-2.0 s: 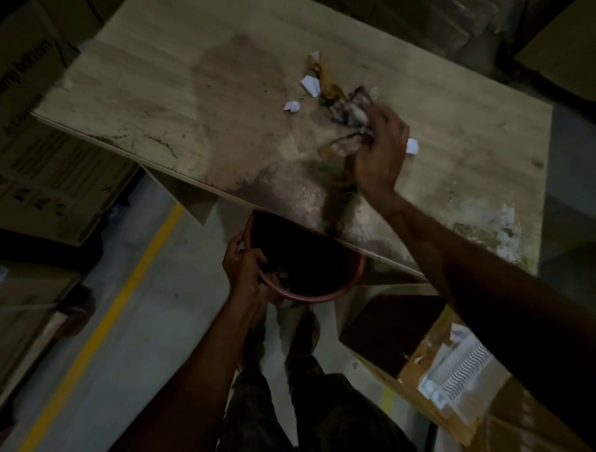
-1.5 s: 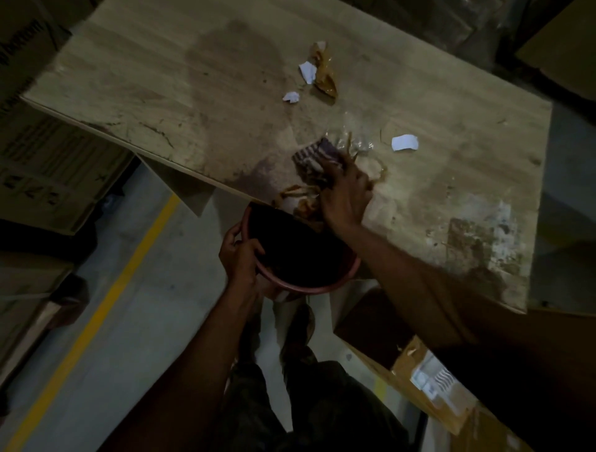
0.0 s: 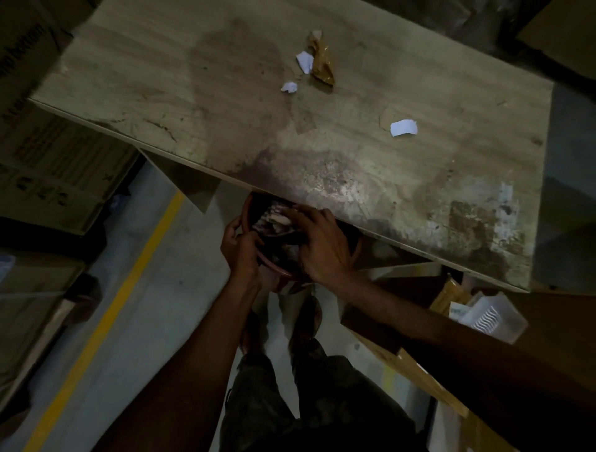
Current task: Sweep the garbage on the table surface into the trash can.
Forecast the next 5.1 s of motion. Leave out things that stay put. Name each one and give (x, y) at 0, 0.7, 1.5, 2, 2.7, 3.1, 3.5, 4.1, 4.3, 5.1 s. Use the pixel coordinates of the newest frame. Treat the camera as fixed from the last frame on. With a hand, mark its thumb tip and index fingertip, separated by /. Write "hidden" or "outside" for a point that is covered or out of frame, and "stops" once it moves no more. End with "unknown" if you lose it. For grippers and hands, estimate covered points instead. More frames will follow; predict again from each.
red plastic trash can: (298, 242) (305, 229) (282, 226) (277, 222) (251, 222) (245, 233) (248, 234) (240, 218) (234, 213) (336, 267)
checkered rag: (277, 223) (355, 119) (321, 138) (296, 40) (235, 166) (256, 168) (249, 194) (275, 160) (284, 119) (439, 220)
small white paper scrap: (290, 88) (290, 88) (290, 88) (290, 88) (247, 216) hidden hidden hidden hidden hidden
rectangular white paper scrap: (403, 128) hidden hidden (264, 235) hidden hidden hidden (217, 250) (211, 237) (309, 285)
bunch of tape strips and crumpled paper: hidden (294, 252) (260, 245) hidden hidden (261, 254) (248, 247) (230, 236) (224, 229) (329, 274)
left hand: (261, 242)/(251, 218) (266, 233)/(256, 209) (245, 235)/(231, 214) (240, 229)/(227, 207) (226, 230)/(211, 206) (214, 248)/(202, 224) (214, 243)/(201, 216) (201, 234)/(189, 209) (193, 225)/(181, 201) (296, 264)/(294, 232)
right hand: (307, 240)/(292, 207) (364, 130)/(365, 120) (319, 150)/(319, 137) (299, 49)/(301, 35) (245, 189)/(240, 172) (282, 206)/(275, 173) (268, 231)/(258, 200) (275, 176)/(284, 151) (285, 130)/(301, 106) (432, 239)/(451, 222)

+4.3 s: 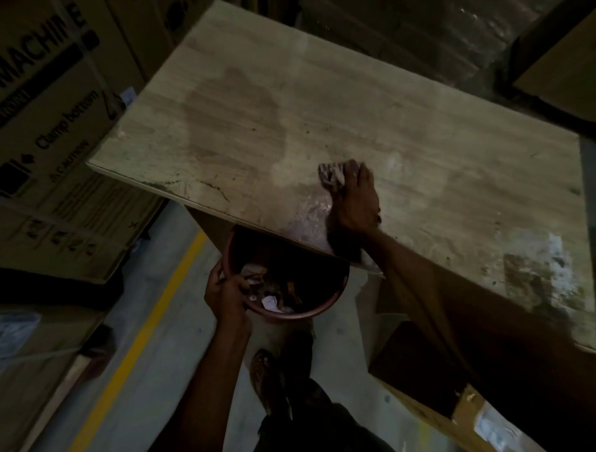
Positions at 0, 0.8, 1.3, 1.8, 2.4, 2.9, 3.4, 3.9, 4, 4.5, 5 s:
red plastic trash can: (286, 272) (396, 329) (443, 327) (398, 311) (395, 310) (459, 324) (404, 310) (298, 284) (277, 278) (230, 253) (179, 251)
checkered rag: (333, 176) (498, 277) (525, 256) (408, 257) (413, 248) (514, 186) (411, 254) (287, 225) (320, 195) (262, 145) (130, 133)
rectangular white paper scrap: (271, 303) (369, 352) (427, 344) (382, 330) (381, 329) (430, 328) (356, 322) (280, 315) (260, 314) (222, 290) (171, 296)
bunch of tape strips and crumpled paper: (277, 290) (389, 337) (446, 327) hidden hidden hidden hidden hidden (262, 297) (210, 273) (171, 277)
left hand: (246, 287)/(231, 260) (354, 327)/(346, 290) (404, 309)/(402, 289) (356, 302)/(346, 276) (358, 301)/(352, 272) (402, 300)/(410, 291) (368, 311)/(352, 277) (260, 297)/(246, 267) (239, 294)/(225, 266) (189, 275)/(175, 255) (140, 280)/(123, 260)
right hand: (335, 187)/(349, 164) (494, 298)/(511, 278) (535, 277)/(545, 261) (424, 285)/(411, 251) (432, 287)/(416, 251) (496, 207)/(503, 188) (435, 285)/(425, 252) (317, 253)/(305, 225) (319, 222)/(322, 197) (267, 171)/(270, 144) (155, 148)/(133, 136)

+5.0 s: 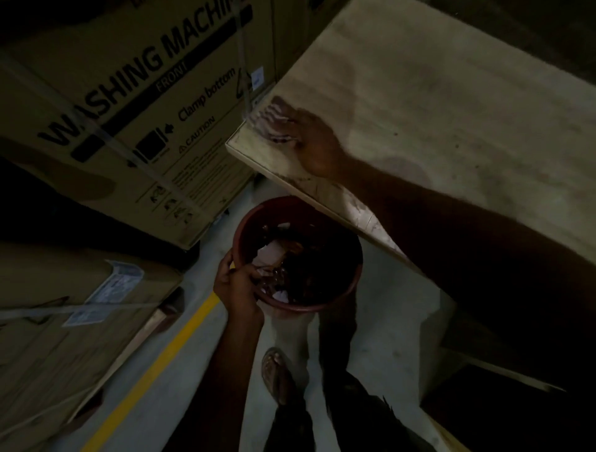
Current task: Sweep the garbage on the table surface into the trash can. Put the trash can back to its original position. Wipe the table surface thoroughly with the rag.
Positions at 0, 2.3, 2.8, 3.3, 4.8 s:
red plastic trash can: (298, 253) hidden hidden (444, 357) (444, 357)
checkered rag: (274, 120) hidden hidden (465, 373) (276, 106)

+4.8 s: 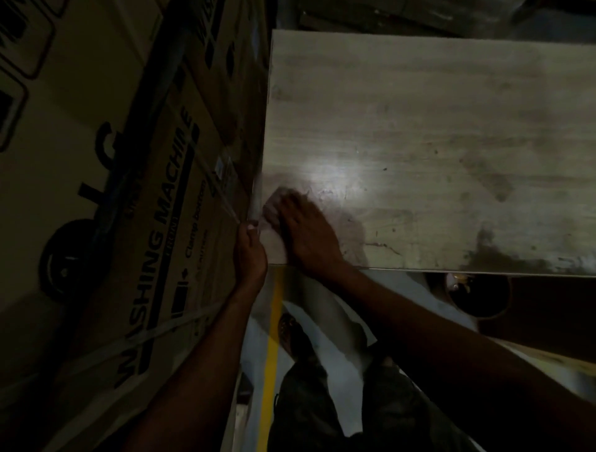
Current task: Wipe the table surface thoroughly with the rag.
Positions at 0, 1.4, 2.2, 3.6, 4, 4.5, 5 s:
checkered rag: (279, 205) (303, 124) (293, 59) (339, 37) (404, 39) (339, 72) (410, 81)
left hand: (250, 226)/(253, 224) (257, 126)/(264, 136) (268, 89)/(269, 97) (292, 56)/(295, 42) (294, 59)/(297, 46) (304, 81)/(304, 71) (302, 79)/(305, 70)
right hand: (285, 224)/(280, 198) (289, 150)/(296, 119) (288, 84)/(288, 56) (333, 59)/(335, 34) (378, 55)/(395, 35) (339, 93)/(344, 68) (379, 96)/(401, 79)

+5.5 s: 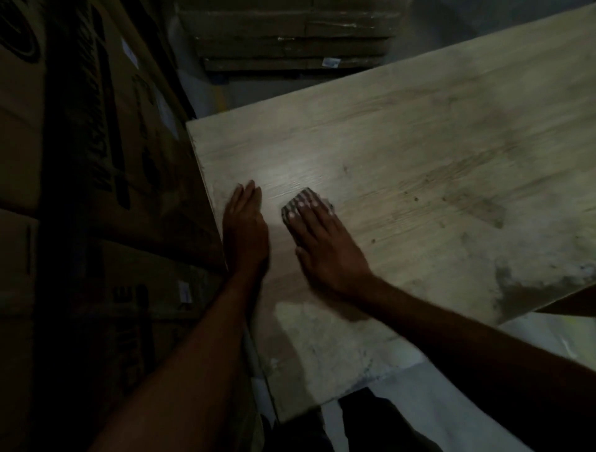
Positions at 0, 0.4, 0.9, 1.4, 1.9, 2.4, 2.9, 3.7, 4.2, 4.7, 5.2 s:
checkered rag: (303, 204) (332, 189) (318, 235) (322, 257) (361, 258) (324, 345) (452, 257) (384, 198) (386, 111) (318, 88) (397, 64)
left hand: (256, 218)/(259, 197) (267, 235)/(267, 214) (271, 241)/(268, 215) (279, 260)/(279, 235) (278, 261)/(278, 238) (300, 277)/(291, 253) (324, 299)/(312, 273) (334, 232)/(331, 220) (323, 173)/(322, 174) (312, 147)/(308, 146) (313, 147)/(307, 145)
right hand: (310, 231)/(307, 198) (344, 207)/(346, 178) (318, 266)/(316, 232) (334, 272)/(327, 239) (348, 290)/(357, 256) (349, 384)/(329, 356) (442, 286)/(441, 250) (375, 233)/(374, 201) (378, 143)/(379, 117) (324, 116)/(312, 94) (368, 98)/(375, 73)

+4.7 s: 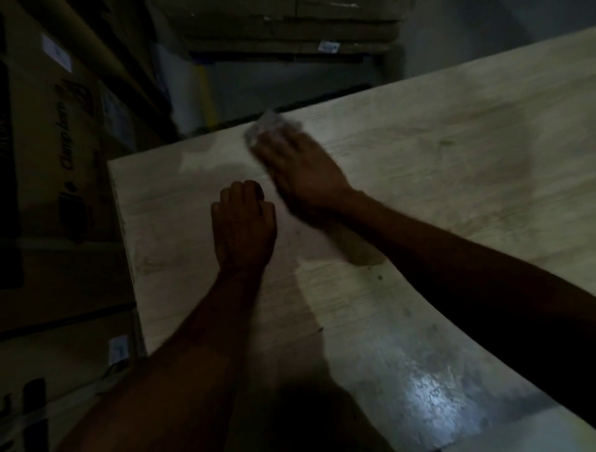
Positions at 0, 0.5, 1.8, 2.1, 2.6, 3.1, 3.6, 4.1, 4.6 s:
checkered rag: (270, 130) (374, 103) (379, 114) (424, 85) (399, 155) (460, 161) (386, 251) (446, 222) (401, 328)
left hand: (259, 204)/(255, 202) (261, 204)/(255, 198) (295, 188)/(287, 182) (326, 180)/(315, 180) (320, 178)/(308, 175) (339, 236)/(319, 231) (336, 253)/(334, 242) (342, 257)/(340, 242) (358, 298)/(353, 288)
right hand: (277, 164)/(263, 135) (334, 143)/(346, 109) (363, 157)/(363, 119) (378, 135)/(386, 96) (391, 196)/(388, 156) (410, 205)/(427, 169) (383, 296)/(379, 257) (426, 256)/(443, 220) (396, 373)/(393, 334)

